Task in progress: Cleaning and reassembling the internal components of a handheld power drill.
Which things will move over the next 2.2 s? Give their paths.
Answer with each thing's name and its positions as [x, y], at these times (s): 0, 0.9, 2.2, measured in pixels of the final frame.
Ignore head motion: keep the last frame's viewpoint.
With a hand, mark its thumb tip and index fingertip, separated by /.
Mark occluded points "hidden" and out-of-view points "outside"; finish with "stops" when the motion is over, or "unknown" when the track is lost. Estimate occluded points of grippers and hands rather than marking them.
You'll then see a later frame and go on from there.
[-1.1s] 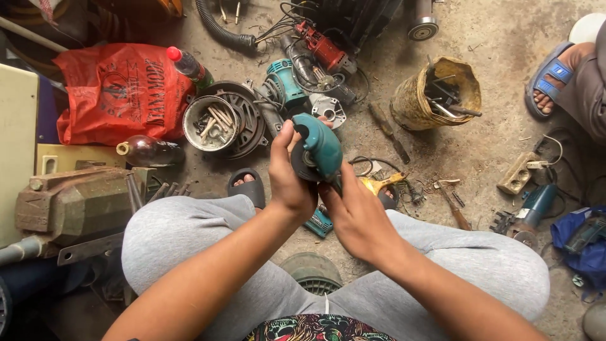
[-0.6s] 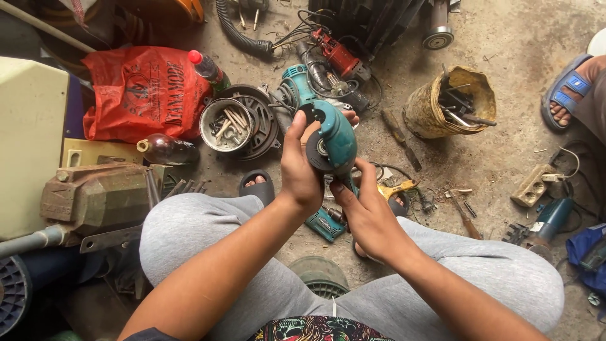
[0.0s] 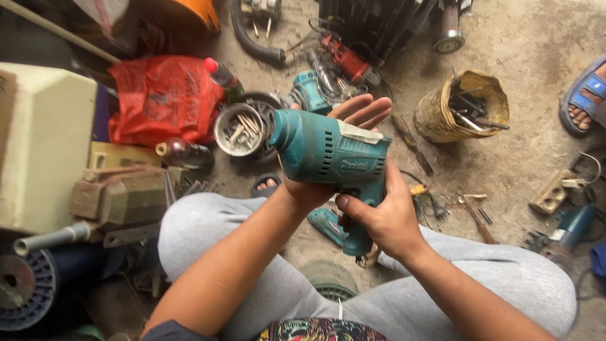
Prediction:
teal Makita drill housing: [334, 159] [335, 151] [331, 146]
left hand: [288, 108]/[366, 98] [302, 121]/[346, 108] [299, 125]/[339, 101]
right hand: [336, 200]/[355, 169] [347, 192]/[366, 162] [365, 191]/[356, 151]

